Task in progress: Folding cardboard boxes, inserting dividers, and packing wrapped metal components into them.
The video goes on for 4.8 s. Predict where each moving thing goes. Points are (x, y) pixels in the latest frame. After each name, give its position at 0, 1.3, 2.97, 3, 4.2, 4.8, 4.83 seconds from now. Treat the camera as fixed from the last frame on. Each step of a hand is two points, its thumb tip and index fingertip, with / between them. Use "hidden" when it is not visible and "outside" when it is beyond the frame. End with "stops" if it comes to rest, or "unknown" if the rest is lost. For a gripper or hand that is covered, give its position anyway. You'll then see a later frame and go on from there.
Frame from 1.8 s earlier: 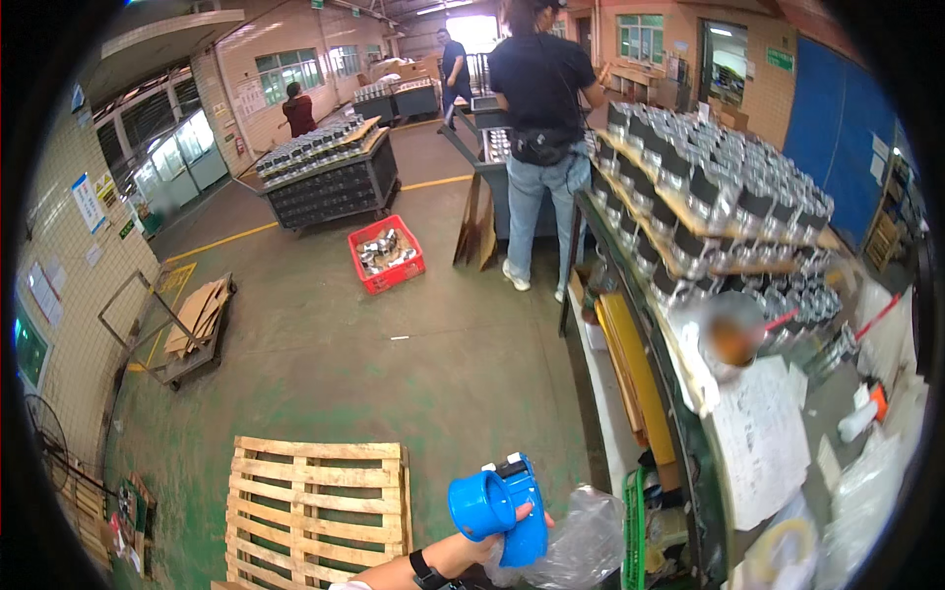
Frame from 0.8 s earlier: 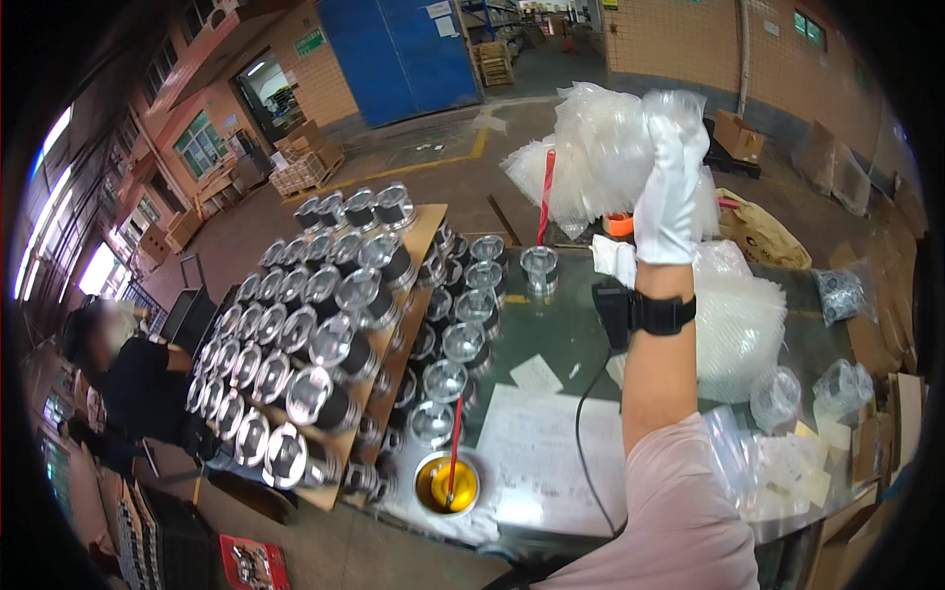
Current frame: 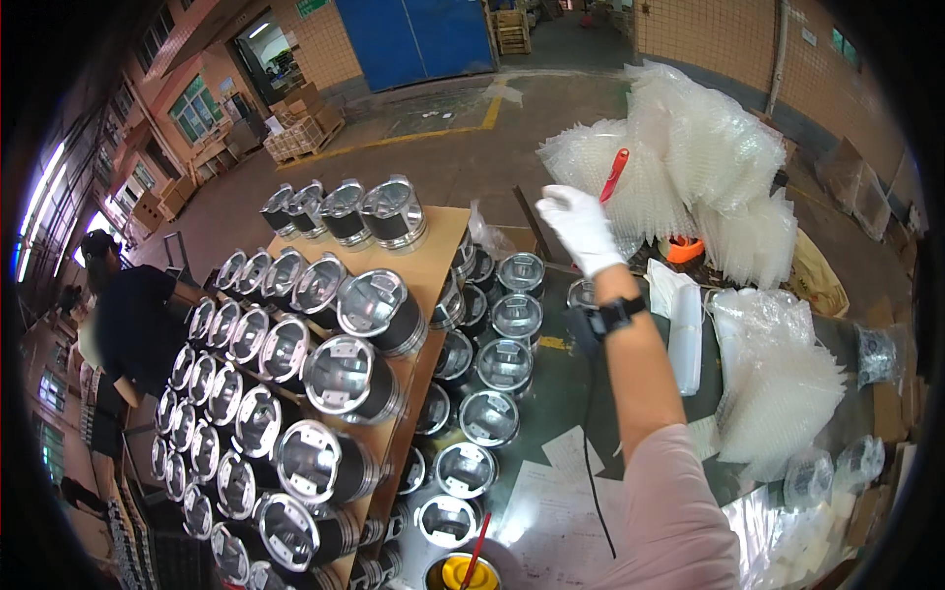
right hand: (538, 206)/(543, 192) outside outside outside unknown

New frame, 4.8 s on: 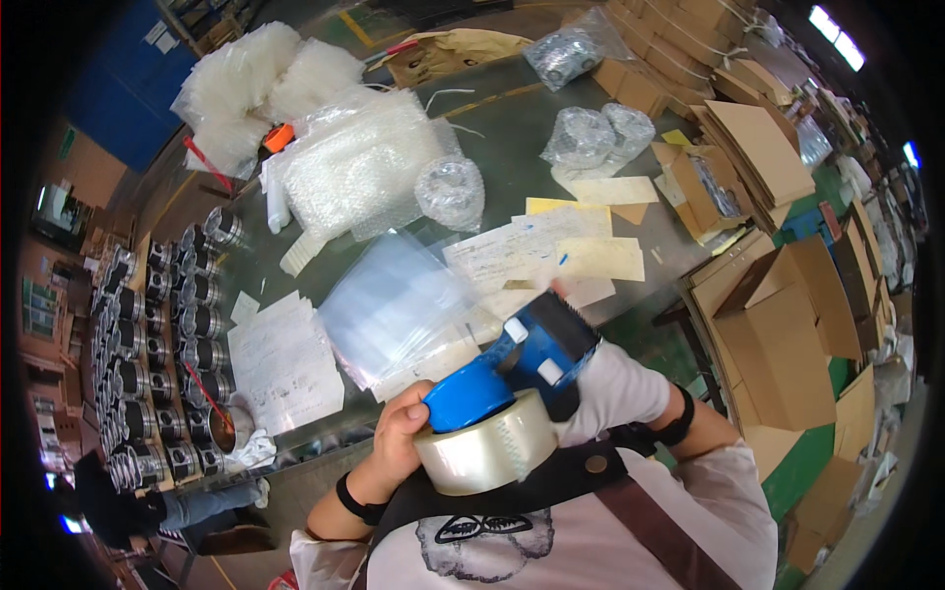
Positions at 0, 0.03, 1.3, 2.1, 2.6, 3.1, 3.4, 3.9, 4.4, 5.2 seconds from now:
blue tape dispenser: (517, 366) (515, 367) (515, 333) (428, 380) (426, 404) (435, 404) (388, 350) (554, 291) (552, 294) (550, 299)
roll of clear packing tape: (484, 445) (484, 445) (466, 377) (399, 327) (393, 355) (431, 361) (385, 309) (533, 272) (537, 277) (543, 285)
tape end strip with printed tab: (512, 440) (508, 444) (459, 369) (449, 299) hidden hidden hidden (586, 236) (465, 320) (282, 370)
left hand: (419, 404)/(453, 407) (419, 401)/(456, 407) (464, 426)/(443, 366) (417, 393)/(408, 352) (422, 419)/(407, 381) (467, 431)/(441, 386) (433, 366)/(406, 346) (564, 321)/(544, 288) (410, 309)/(453, 286) (264, 364)/(281, 350)
right hand: (539, 431)/(540, 294) (537, 433)/(535, 295) (512, 387)/(493, 313) (441, 327)/(425, 294) (456, 361)/(456, 352) (525, 452)/(522, 430) (443, 418)/(429, 423) (590, 254)/(568, 244) (486, 341)/(482, 332) (264, 366)/(259, 358)

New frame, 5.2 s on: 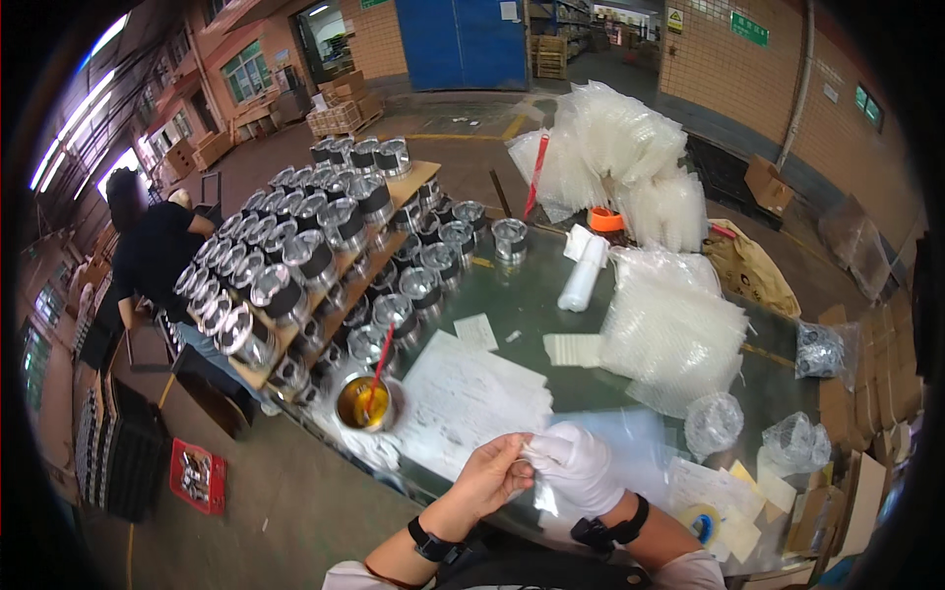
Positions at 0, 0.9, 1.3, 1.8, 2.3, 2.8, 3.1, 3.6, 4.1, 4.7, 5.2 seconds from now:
blue tape dispenser: (703, 531) (703, 531) (703, 531) (703, 531) (730, 574) hidden hidden hidden hidden hidden hidden
roll of clear packing tape: (700, 525) (700, 525) (700, 525) (700, 525) (738, 550) hidden hidden hidden hidden hidden hidden
tape end strip with printed tab: (537, 469) (498, 119) hidden hidden hidden hidden hidden hidden hidden hidden hidden
left hand: (517, 442)/(537, 441) (389, 384)/(413, 385) (390, 398)/(411, 398) (630, 569)/(637, 556) (700, 589)/(722, 568) unknown
right hand: (531, 456)/(535, 447) (504, 137)/(500, 116) (581, 171)/(580, 161) unknown

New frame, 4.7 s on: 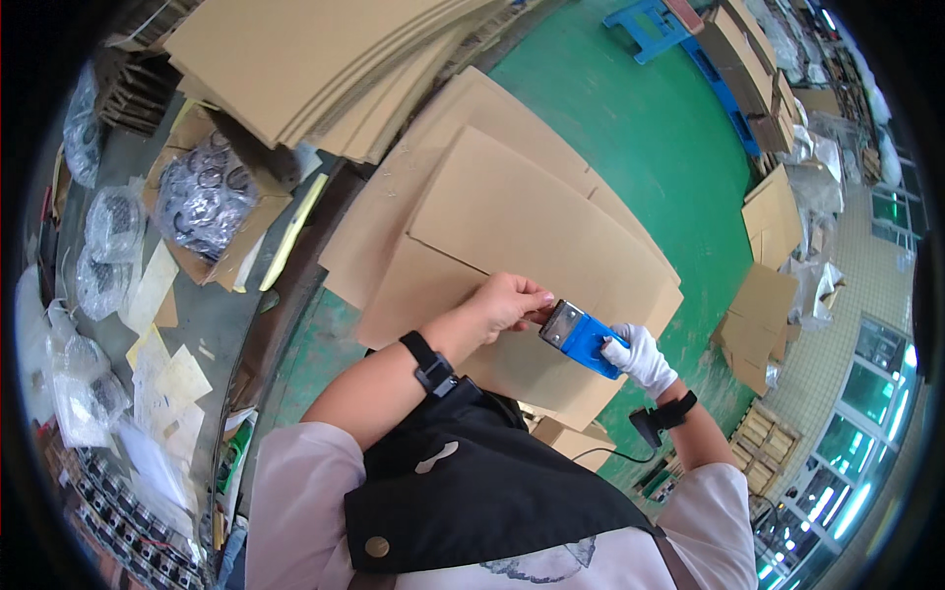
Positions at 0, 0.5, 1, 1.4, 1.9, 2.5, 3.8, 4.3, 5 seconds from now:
blue tape dispenser: (583, 338) (479, 275) (535, 296) (679, 382) (677, 349) outside hidden hidden hidden
brown cardboard box: (502, 273) (502, 273) (500, 275) (519, 300) (499, 279) (465, 268) (507, 329) (498, 434) (583, 506)
left hand: (551, 293)/(551, 301) (405, 216)/(402, 219) (433, 204)/(390, 189) (608, 369)/(625, 336) (635, 394)/(634, 364) (268, 17)/outside (516, 132)/(499, 152) (613, 275)/(587, 283) (680, 469)/(670, 472)
right hand: (598, 345)/(596, 349) (480, 271)/(525, 286) (538, 296)/(543, 313) (679, 383)/(674, 386) (669, 350)/(667, 345) (587, 376)/(579, 368) (500, 380)/(474, 365) (480, 494)/(456, 475) (508, 553)/(504, 547)

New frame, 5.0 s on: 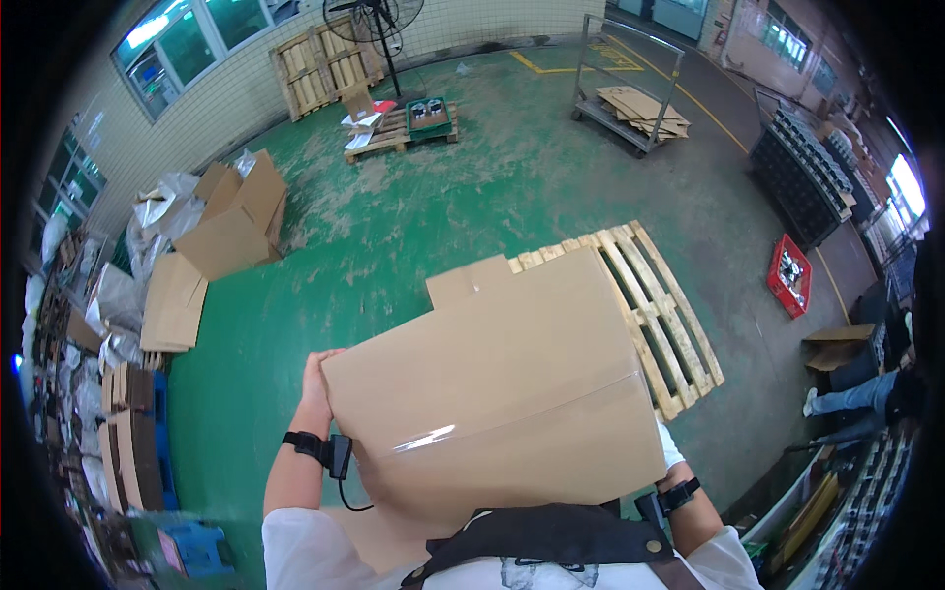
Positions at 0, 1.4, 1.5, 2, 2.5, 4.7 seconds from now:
brown cardboard box: (487, 406) (424, 156) (446, 154) (559, 239) (553, 301) (555, 297)
left hand: (325, 354)/(342, 355) (407, 88)/(411, 101) (442, 81)/(446, 95) (572, 167)/(571, 175) (568, 240)/(565, 250) (548, 248)/(546, 261)
right hand: (626, 423)/(624, 408) (449, 200)/(437, 207) (461, 204)/(449, 205) (564, 300)/(558, 299) (568, 351)/(547, 363) (595, 356)/(572, 370)

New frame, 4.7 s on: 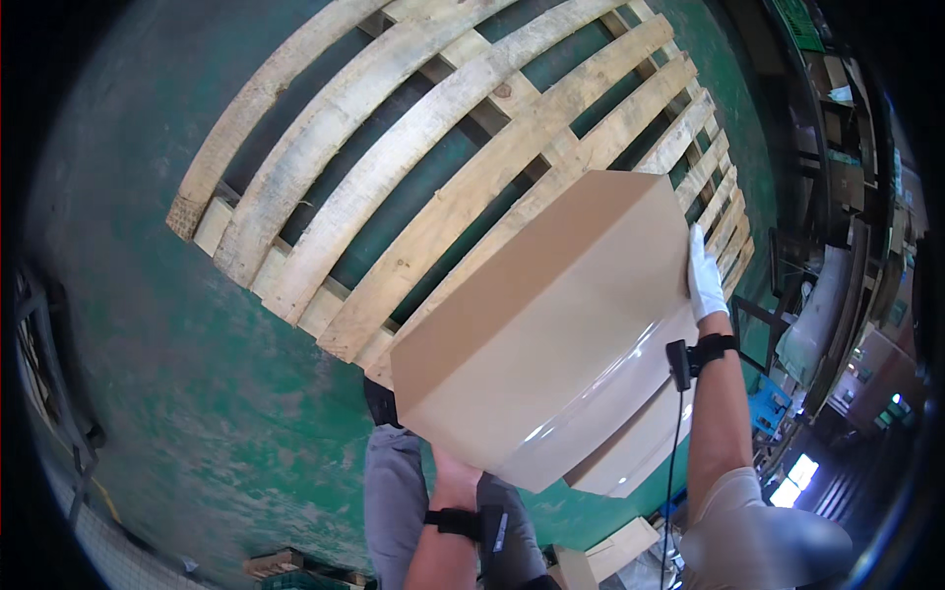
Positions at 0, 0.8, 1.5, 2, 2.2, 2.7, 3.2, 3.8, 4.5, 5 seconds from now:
brown cardboard box: (554, 339) (528, 326) (524, 317) (524, 317) (524, 317) (524, 317) (481, 320) (495, 311) (501, 304) (512, 307)
brown cardboard box: (635, 450) (635, 450) (635, 450) (666, 403) (666, 404) (664, 395) (611, 395) (609, 392) (618, 388) (634, 388)
left hand: (434, 413)/(462, 394) (414, 408)/(443, 393) (494, 482)/(484, 485) (524, 456)/(538, 442) (528, 461)/(544, 449) (511, 465)/(530, 447) (448, 449)/(465, 429) (457, 450)/(477, 433) (477, 445)/(495, 427) (497, 450)/(521, 434)
right hand: (695, 226)/(689, 250) (650, 195)/(658, 199) (699, 419)/(698, 415) (723, 367)/(713, 364) (726, 370)/(718, 366) (719, 369)/(711, 365) (612, 474)/(603, 464) (600, 472)/(590, 463) (608, 473)/(595, 464) (598, 483)/(593, 472)

